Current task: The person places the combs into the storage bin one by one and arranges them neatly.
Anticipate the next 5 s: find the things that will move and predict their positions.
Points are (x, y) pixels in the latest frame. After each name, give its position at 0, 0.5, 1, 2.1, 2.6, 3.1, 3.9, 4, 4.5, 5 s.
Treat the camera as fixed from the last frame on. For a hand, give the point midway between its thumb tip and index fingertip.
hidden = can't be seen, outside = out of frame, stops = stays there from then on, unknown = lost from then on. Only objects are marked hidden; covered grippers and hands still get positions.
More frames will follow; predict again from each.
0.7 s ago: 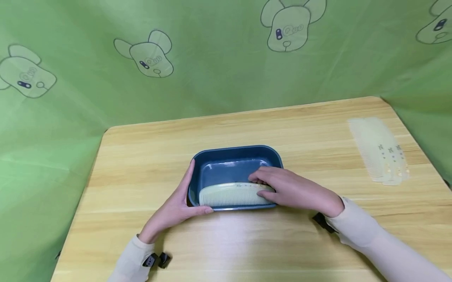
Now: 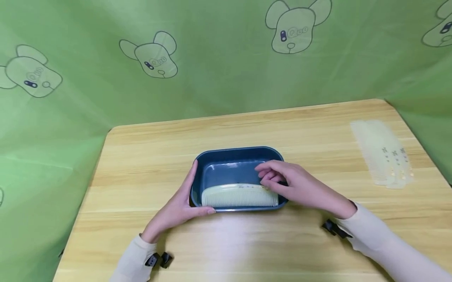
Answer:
right hand: (270, 176) (285, 171) (295, 166) (328, 162) (342, 158) (356, 156) (381, 154) (382, 154) (388, 158) (388, 156)

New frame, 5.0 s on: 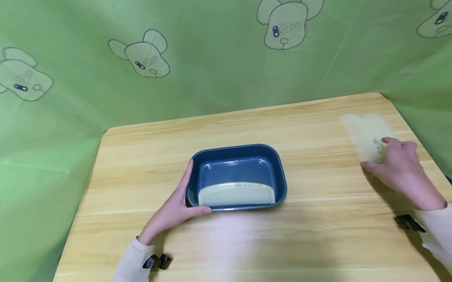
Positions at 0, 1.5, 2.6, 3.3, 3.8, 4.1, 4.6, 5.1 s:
pale translucent comb: (366, 145) (339, 139) (297, 152) (270, 161) (258, 170) (253, 174) (244, 180) (238, 191)
right hand: (385, 151) (361, 145) (328, 153) (303, 159) (291, 166) (285, 170) (274, 175) (267, 181)

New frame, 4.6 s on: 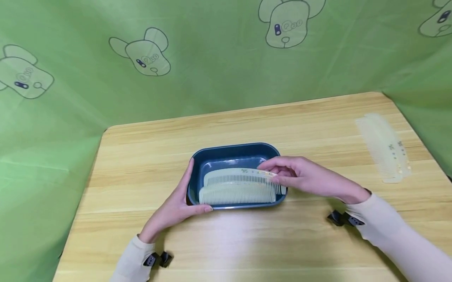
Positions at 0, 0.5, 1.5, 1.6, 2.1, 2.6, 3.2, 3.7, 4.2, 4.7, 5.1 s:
pale translucent comb: (244, 179) (239, 190) stops
right hand: (275, 175) (268, 180) (267, 181) (268, 179) (289, 168) (324, 160) (358, 153) (372, 156) (388, 160) (403, 161) (407, 162)

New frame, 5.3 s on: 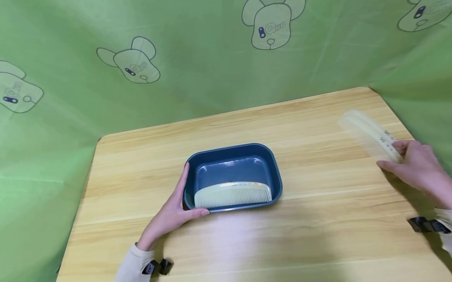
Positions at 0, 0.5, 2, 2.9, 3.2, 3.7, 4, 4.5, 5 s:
pale translucent comb: (372, 139) (375, 143) (354, 136) (306, 146) (293, 153) (273, 162) (265, 167) (249, 170) (237, 179)
right hand: (396, 152) (395, 150) (380, 142) (336, 147) (324, 152) (306, 159) (298, 163) (283, 165) (269, 173)

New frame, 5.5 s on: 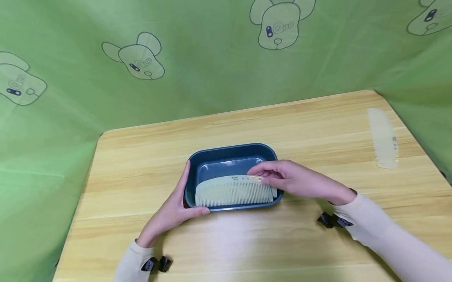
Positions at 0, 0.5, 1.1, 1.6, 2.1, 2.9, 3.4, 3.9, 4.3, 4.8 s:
right hand: (265, 177) (263, 182) (260, 183) (261, 184) (262, 186) (284, 174) (309, 165) (334, 156) (357, 146) (380, 142)

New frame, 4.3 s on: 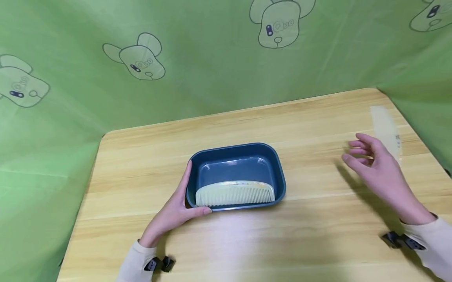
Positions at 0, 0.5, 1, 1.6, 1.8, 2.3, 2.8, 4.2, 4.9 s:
pale translucent comb: (386, 132) (386, 132) (386, 132) (388, 136) (385, 134) (382, 132) (372, 132) (343, 131) (311, 140)
right hand: (359, 144) (383, 141) (400, 145) (402, 155) (402, 156) (402, 147) (396, 145) (374, 143) (348, 146)

